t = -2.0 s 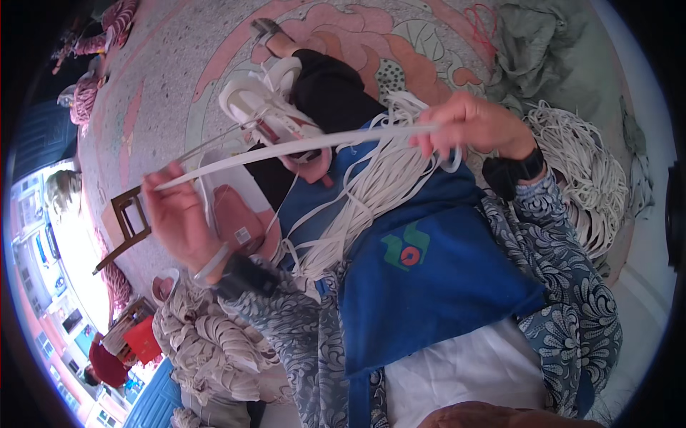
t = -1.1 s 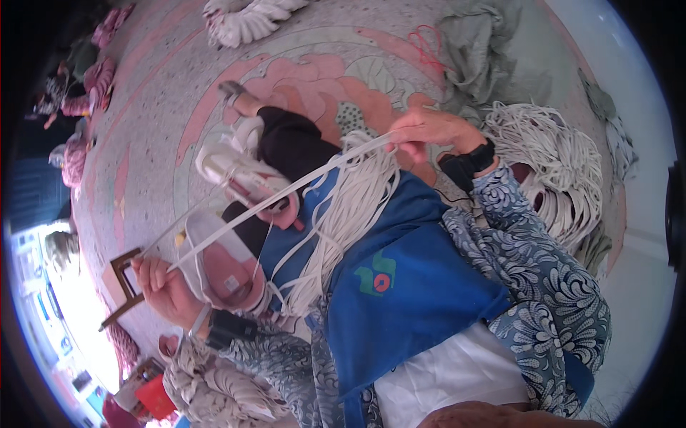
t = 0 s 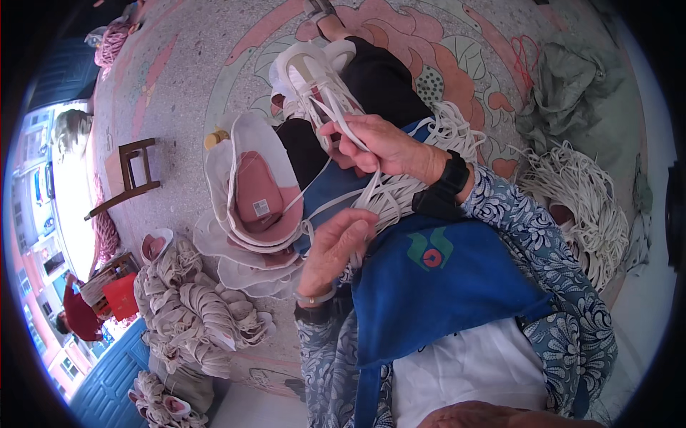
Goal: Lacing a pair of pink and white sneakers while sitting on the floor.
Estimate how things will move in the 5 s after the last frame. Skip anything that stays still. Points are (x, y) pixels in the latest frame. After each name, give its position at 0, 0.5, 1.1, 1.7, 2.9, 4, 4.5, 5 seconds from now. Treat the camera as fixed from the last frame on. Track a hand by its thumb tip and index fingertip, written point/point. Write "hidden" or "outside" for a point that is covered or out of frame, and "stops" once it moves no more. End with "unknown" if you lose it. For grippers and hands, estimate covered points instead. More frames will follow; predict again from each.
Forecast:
white shoelace: (339, 118) (325, 113) (303, 101) (320, 100) (321, 104) (327, 99) (326, 91) (324, 99)
left hand: (365, 223)/(376, 216) (331, 130)/(346, 138) (137, 332)/(145, 330) (242, 253)/(249, 234) (351, 131)/(350, 127) (347, 157)/(368, 168) (114, 279)/(100, 271) (240, 183)/(245, 168)
right hand: (343, 121)/(327, 133) (346, 147)/(348, 152) (440, 60)/(433, 67) (361, 114)/(366, 83) (370, 118)/(354, 110) (376, 98)/(363, 83) (391, 78)/(395, 70) (391, 145)/(391, 137)

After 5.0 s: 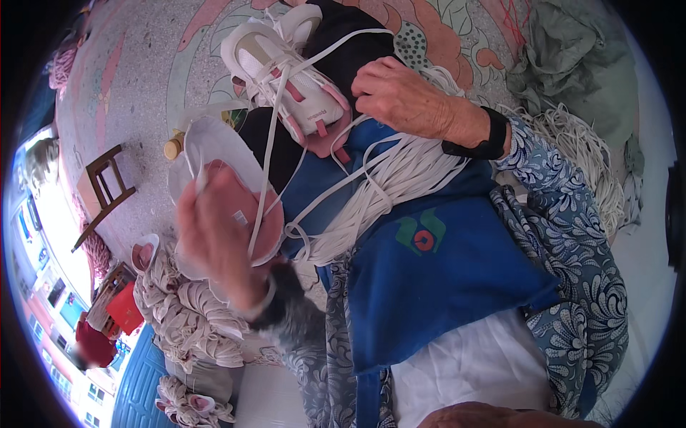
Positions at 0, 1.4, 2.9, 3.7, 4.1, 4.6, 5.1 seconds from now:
pink and white sneaker: (292, 91) (292, 91) (287, 95) (282, 89) (280, 90) (278, 84) (286, 85)
white shoelace: (286, 77) (278, 84) (276, 82) (273, 75) (270, 79) (269, 74) (276, 82)
left hand: (208, 195)/(210, 176) (271, 128)/(276, 132) (256, 105)/(258, 108) (260, 107)/(252, 99) (261, 100)/(256, 93) (284, 105)/(262, 86) (280, 109)/(270, 90)
right hand: (372, 117)/(371, 108) (364, 84)/(364, 77) (294, 64)/(299, 60) (308, 101)/(301, 62) (311, 95)/(306, 60) (316, 84)/(315, 63) (326, 82)/(309, 72)

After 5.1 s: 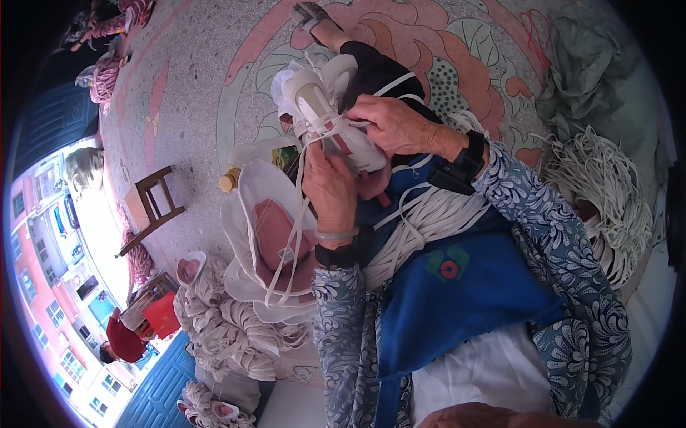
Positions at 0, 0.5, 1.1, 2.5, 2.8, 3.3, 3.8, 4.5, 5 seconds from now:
white shoelace: (326, 126) (323, 119) (321, 113) (345, 142) (334, 133) (326, 121) (339, 138) (333, 123) (334, 118)
left hand: (330, 151)/(321, 134) (327, 142)/(327, 129) (324, 139)/(320, 130) (382, 185)/(385, 182) (349, 155)/(356, 155) (365, 141)/(375, 129) (361, 156)/(372, 146) (325, 137)/(323, 142) (316, 123)/(314, 129)
right hand: (369, 127)/(354, 117) (364, 125)/(348, 116) (359, 126)/(344, 117) (551, 175)/(546, 186) (482, 115)/(475, 117) (356, 128)/(354, 111) (479, 199)/(487, 192) (381, 132)/(380, 123) (380, 166)/(389, 151)

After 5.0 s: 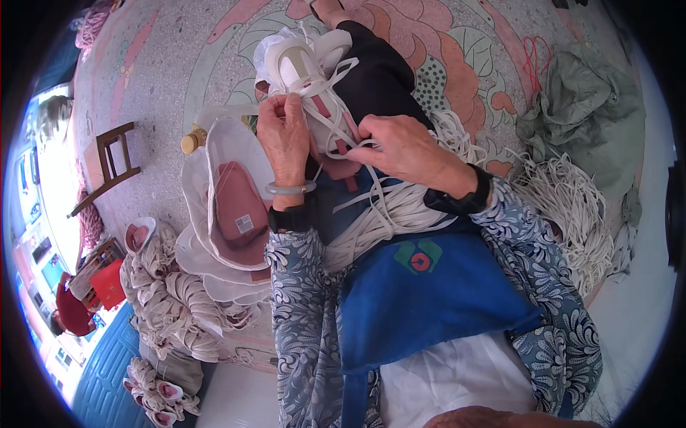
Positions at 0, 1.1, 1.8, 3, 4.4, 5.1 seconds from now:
white shoelace: (315, 92) (309, 92) (330, 106) (326, 117) (318, 113) (322, 130)
left hand: (294, 94)/(290, 100) (289, 103)/(297, 100) (306, 109)/(310, 104) (331, 144)/(330, 134) (332, 210)/(348, 227) (383, 256)/(398, 257)
right hand: (354, 149)/(366, 135) (318, 126)/(320, 115) (386, 127)/(397, 126) (351, 249)/(360, 244) (327, 110)/(323, 92) (329, 168)/(348, 162)

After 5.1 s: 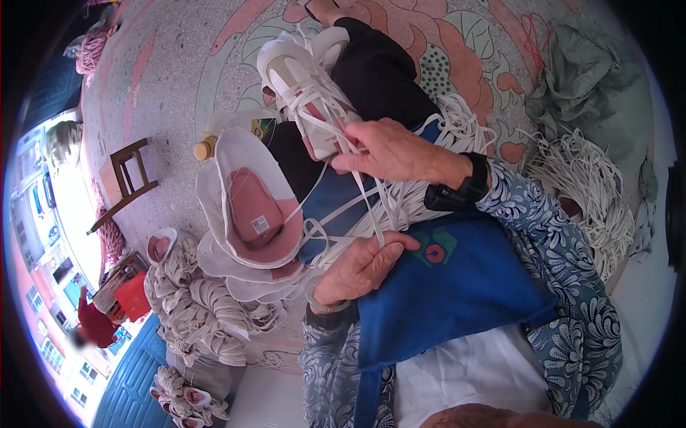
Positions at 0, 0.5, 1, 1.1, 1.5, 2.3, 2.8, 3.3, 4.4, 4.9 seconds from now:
white shoelace: (330, 124) (327, 118) (325, 114) (330, 120) (311, 114) (312, 108) (323, 105) (317, 101) (310, 103) (316, 101)
left hand: (401, 244)/(417, 246) (331, 140)/(329, 128) (318, 154)/(337, 159) (354, 161)/(372, 170) (210, 318)/(215, 306) (250, 206)/(239, 187) (310, 109)/(304, 118) (309, 126)/(310, 121) (293, 130)/(296, 127) (296, 120)/(296, 113)
right hand: (341, 161)/(360, 154) (356, 199)/(360, 192) (371, 145)/(374, 144) (345, 132)/(341, 141) (391, 76)/(386, 86) (411, 41)/(408, 35) (355, 103)/(355, 100) (387, 57)/(382, 51) (380, 117)/(373, 108) (373, 103)/(371, 100)

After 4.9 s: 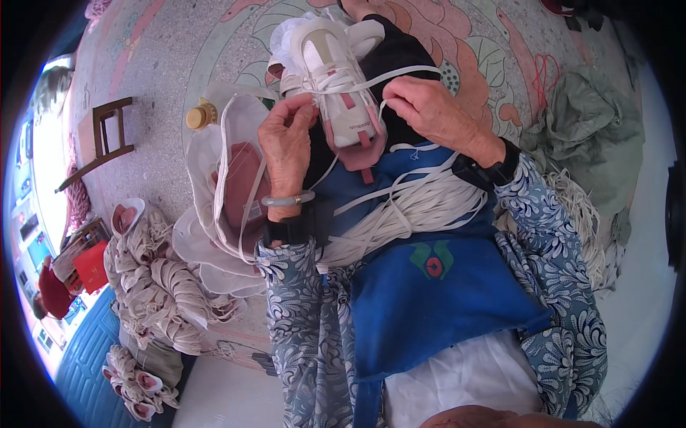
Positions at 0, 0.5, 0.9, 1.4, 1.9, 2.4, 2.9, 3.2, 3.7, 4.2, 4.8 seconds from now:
pink and white sneaker: (340, 94) (340, 94) (340, 94) (340, 94) (340, 94) (337, 90) (342, 87) (336, 85) (339, 87) (337, 78) (349, 84)
white shoelace: (336, 88) (336, 87) (336, 89) (340, 89) (340, 88) (331, 87) (336, 81) (332, 79) (332, 74) (329, 81) (340, 85)
left hand: (309, 103)/(309, 96) (310, 101)/(304, 97) (309, 101)/(302, 99) (314, 99)/(307, 97) (315, 99)/(308, 97) (328, 112)/(308, 96) (325, 105)/(320, 89) (324, 107)/(327, 90) (325, 97)/(329, 87) (387, 141)/(383, 136) (368, 154)/(366, 151)
right hand: (395, 103)/(393, 100) (380, 88)/(380, 85) (378, 87)/(380, 83) (382, 87)/(385, 86) (382, 87)/(388, 86) (369, 81)/(378, 81) (364, 83)/(368, 68) (365, 115)/(372, 86) (371, 98)/(368, 85) (365, 100)/(357, 81) (378, 98)/(375, 82)

